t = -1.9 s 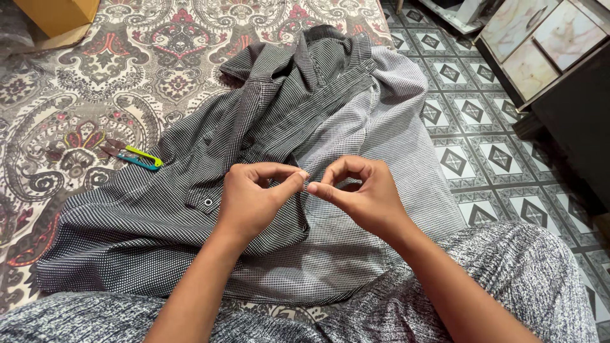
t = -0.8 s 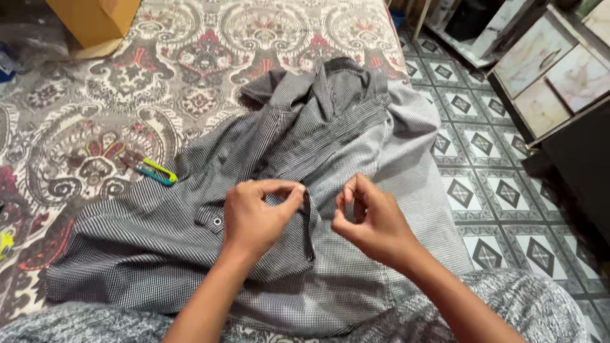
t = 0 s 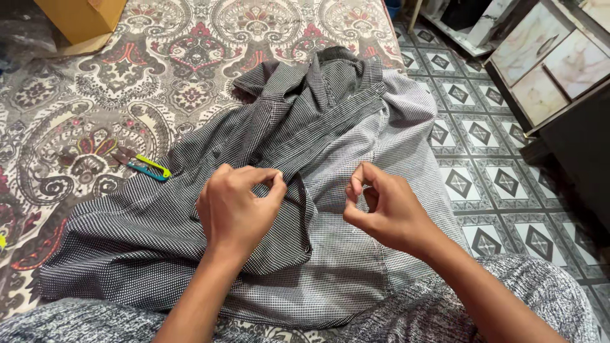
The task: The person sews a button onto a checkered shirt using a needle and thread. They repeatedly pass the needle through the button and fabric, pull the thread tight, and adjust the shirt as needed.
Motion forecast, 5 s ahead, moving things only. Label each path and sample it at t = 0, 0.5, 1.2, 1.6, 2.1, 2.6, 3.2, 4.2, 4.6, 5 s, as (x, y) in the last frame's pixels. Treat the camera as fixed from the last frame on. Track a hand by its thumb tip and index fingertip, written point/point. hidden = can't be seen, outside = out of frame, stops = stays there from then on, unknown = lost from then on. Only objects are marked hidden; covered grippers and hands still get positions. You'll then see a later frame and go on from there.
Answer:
thin sewing thread with needle: (315, 189) (301, 183) (335, 203) (334, 195) (325, 191) (327, 190) (328, 180) (326, 181) (344, 184) (342, 185)
left hand: (279, 176)/(275, 176) (268, 171)/(264, 168) (330, 211)/(328, 203) (326, 198)/(325, 192) (323, 192)/(321, 185) (324, 189)/(321, 181) (322, 183)/(319, 175) (318, 180)/(319, 175) (321, 194)/(334, 199) (315, 196)/(329, 198)
right hand: (346, 210)/(355, 199) (340, 208)/(335, 200) (338, 203)/(354, 185) (343, 202)/(352, 187) (326, 199)/(326, 190) (330, 195)/(329, 190) (336, 187)/(333, 167) (339, 183)/(330, 189) (360, 171)/(352, 170) (357, 173)/(348, 173)

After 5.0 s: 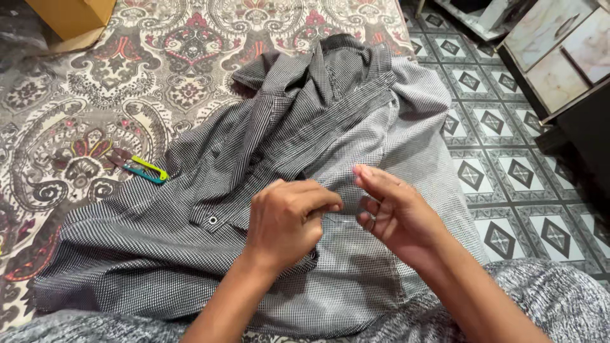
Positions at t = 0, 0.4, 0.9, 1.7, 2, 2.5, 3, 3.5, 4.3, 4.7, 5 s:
thin sewing thread with needle: (349, 189) (338, 197) (340, 193) (331, 188) (327, 189) (325, 191) (329, 181) (323, 192) (334, 200) (334, 201) (330, 205)
left hand: (321, 201)/(336, 204) (324, 214)/(326, 212) (338, 201)/(336, 188) (324, 181)/(322, 178) (324, 180)/(319, 175) (315, 175)/(320, 174) (316, 195)/(323, 185) (305, 182)/(316, 181) (324, 193)/(322, 193) (327, 197)/(324, 199) (325, 201)/(322, 201)
right hand: (366, 175)/(356, 174) (359, 187)/(348, 184) (347, 193)/(339, 196) (340, 201)/(332, 194) (334, 198)/(325, 196) (336, 202)/(327, 201) (335, 180)/(329, 176) (330, 206)/(331, 196) (335, 208)/(354, 208) (335, 207)/(359, 216) (333, 211)/(352, 213)

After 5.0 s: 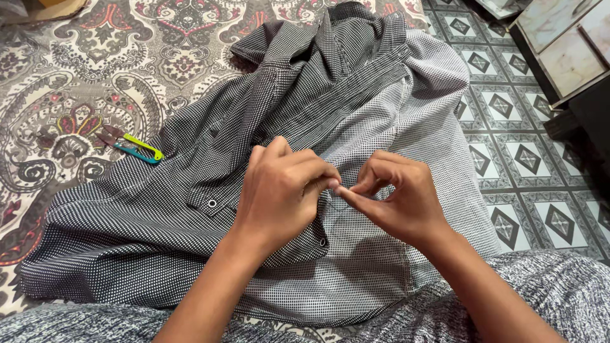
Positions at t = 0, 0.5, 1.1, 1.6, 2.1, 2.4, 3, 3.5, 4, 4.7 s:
thin sewing thread with needle: (337, 187) (341, 181) (342, 172) (331, 176) (321, 174) (336, 185) (339, 185) (339, 170) (328, 180) (335, 173)
left hand: (333, 182)/(330, 182) (341, 180)/(335, 174) (335, 175)/(329, 170) (316, 169)/(311, 167) (299, 156)/(296, 150) (324, 182)/(328, 158) (330, 193)/(326, 190) (325, 179)/(322, 175) (324, 178)/(321, 174) (328, 175)/(324, 171)
right hand: (341, 192)/(360, 195) (341, 188)/(356, 192) (350, 173)/(362, 178) (343, 183)/(354, 172) (340, 196)/(339, 181) (338, 195)/(345, 167) (348, 184)/(352, 161) (357, 170)/(352, 162) (334, 188)/(333, 182) (345, 175)/(336, 175)

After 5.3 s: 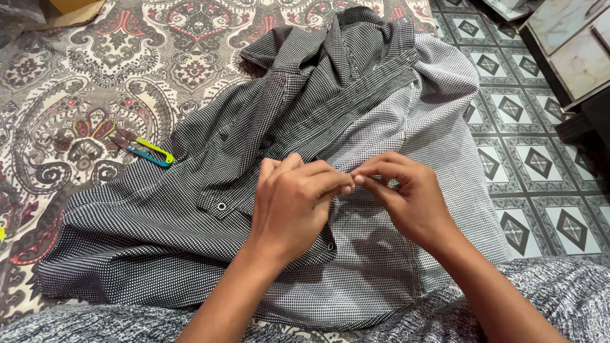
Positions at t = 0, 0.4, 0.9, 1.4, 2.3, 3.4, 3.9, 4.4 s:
thin sewing thread with needle: (354, 181) (342, 193) (346, 190) (346, 191) (347, 199) (343, 195) (338, 184) (329, 178)
left hand: (343, 185)/(347, 185) (332, 179)/(335, 184) (336, 183)/(336, 183) (338, 189)/(337, 188) (342, 197)/(342, 195) (334, 189)/(336, 189) (316, 180)/(324, 182) (289, 165)/(302, 162)
right hand: (358, 181)/(351, 179) (347, 207)/(349, 201) (351, 201)/(360, 200) (352, 197)/(373, 204) (348, 203)/(388, 202) (346, 199)/(364, 197) (347, 186)/(368, 191) (352, 193)/(356, 188)

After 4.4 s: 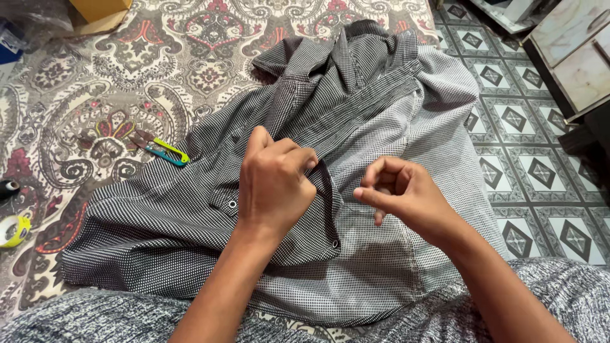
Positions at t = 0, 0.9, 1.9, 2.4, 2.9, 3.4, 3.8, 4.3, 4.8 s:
thin sewing thread with needle: (336, 177) (350, 192) (346, 183) (351, 170) (369, 165) (352, 175) (354, 175) (354, 176) (354, 183)
left hand: (299, 164)/(311, 161) (353, 197)/(347, 190) (341, 182)/(338, 180) (344, 166)/(346, 163) (368, 184)/(363, 181) (350, 170)/(347, 168) (347, 168)/(343, 167) (347, 171)/(343, 171) (350, 178)/(346, 176)
right hand: (359, 192)/(363, 187) (352, 195)/(354, 193) (350, 190)/(348, 184) (362, 175)/(355, 175) (377, 154)/(371, 151) (360, 192)/(359, 181) (362, 191)/(366, 186) (363, 185)/(382, 188) (357, 193)/(397, 192)

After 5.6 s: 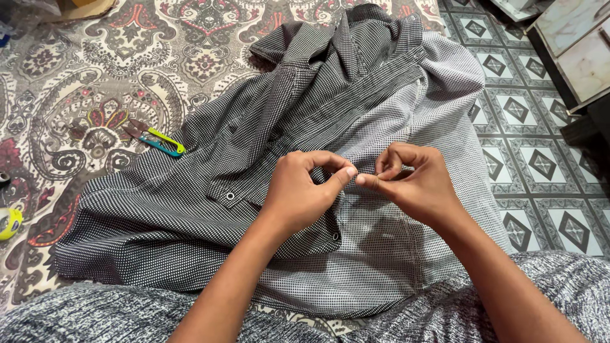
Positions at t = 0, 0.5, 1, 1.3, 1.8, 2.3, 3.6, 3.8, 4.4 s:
thin sewing thread with needle: (356, 175) (353, 174) (347, 157) (342, 162) (352, 174) (353, 174) (355, 162) (360, 164) (349, 177)
left hand: (352, 172)/(349, 169) (348, 167)/(345, 164) (326, 151)/(324, 149) (317, 149)/(315, 147) (344, 179)/(344, 156) (351, 175)/(348, 172) (351, 166)/(347, 164) (357, 176)/(355, 172) (346, 170)/(343, 166)
right hand: (360, 179)/(398, 183) (358, 181)/(385, 180) (370, 162)/(392, 161) (365, 174)/(377, 166) (356, 183)/(358, 175) (357, 181)/(358, 163) (367, 160)/(356, 161) (366, 161)/(360, 159) (353, 189)/(352, 184)

